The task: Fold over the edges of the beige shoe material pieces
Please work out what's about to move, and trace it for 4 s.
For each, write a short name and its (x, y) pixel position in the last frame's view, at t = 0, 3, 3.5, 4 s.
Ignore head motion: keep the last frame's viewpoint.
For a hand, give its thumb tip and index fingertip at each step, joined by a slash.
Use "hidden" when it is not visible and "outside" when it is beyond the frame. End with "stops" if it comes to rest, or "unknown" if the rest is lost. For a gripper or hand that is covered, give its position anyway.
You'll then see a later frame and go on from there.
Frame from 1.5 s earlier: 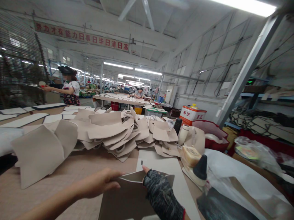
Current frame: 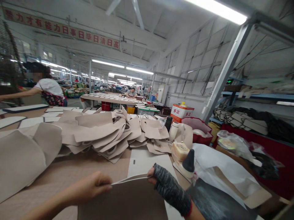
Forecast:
beige shoe material piece: (161, 146) hidden (133, 172) (125, 197)

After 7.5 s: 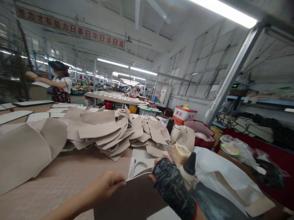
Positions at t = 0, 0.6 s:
beige shoe material piece: (131, 199) (136, 203)
left hand: (126, 183)/(123, 193) (126, 189)/(127, 197)
right hand: (153, 171)/(152, 169) (152, 180)/(151, 183)

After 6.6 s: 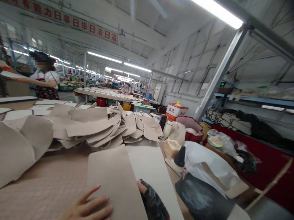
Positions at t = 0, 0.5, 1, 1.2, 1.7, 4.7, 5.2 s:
beige shoe material piece: (116, 183) (114, 183) (113, 185) (113, 186) (106, 185) (119, 193) (119, 191)
right hand: (142, 184)/(134, 189) (136, 181)/(134, 190) (134, 194)/(131, 197) (130, 188)/(129, 191) (116, 182)/(117, 188) unknown

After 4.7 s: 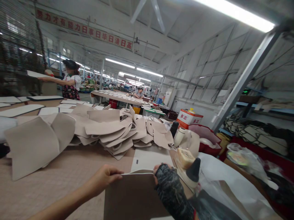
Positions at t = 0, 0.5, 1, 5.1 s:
beige shoe material piece: (161, 136) (161, 136) (161, 136) (128, 186)
left hand: (122, 177)/(125, 178) (124, 178)/(126, 181) (128, 176)/(127, 180) (139, 184)/(130, 193)

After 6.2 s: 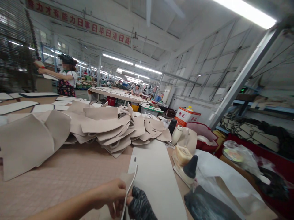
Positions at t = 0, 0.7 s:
beige shoe material piece: (126, 194) (112, 192)
left hand: (131, 202)/(128, 205) (127, 199)/(123, 201)
right hand: (124, 189)/(123, 188) (121, 194)/(126, 199)

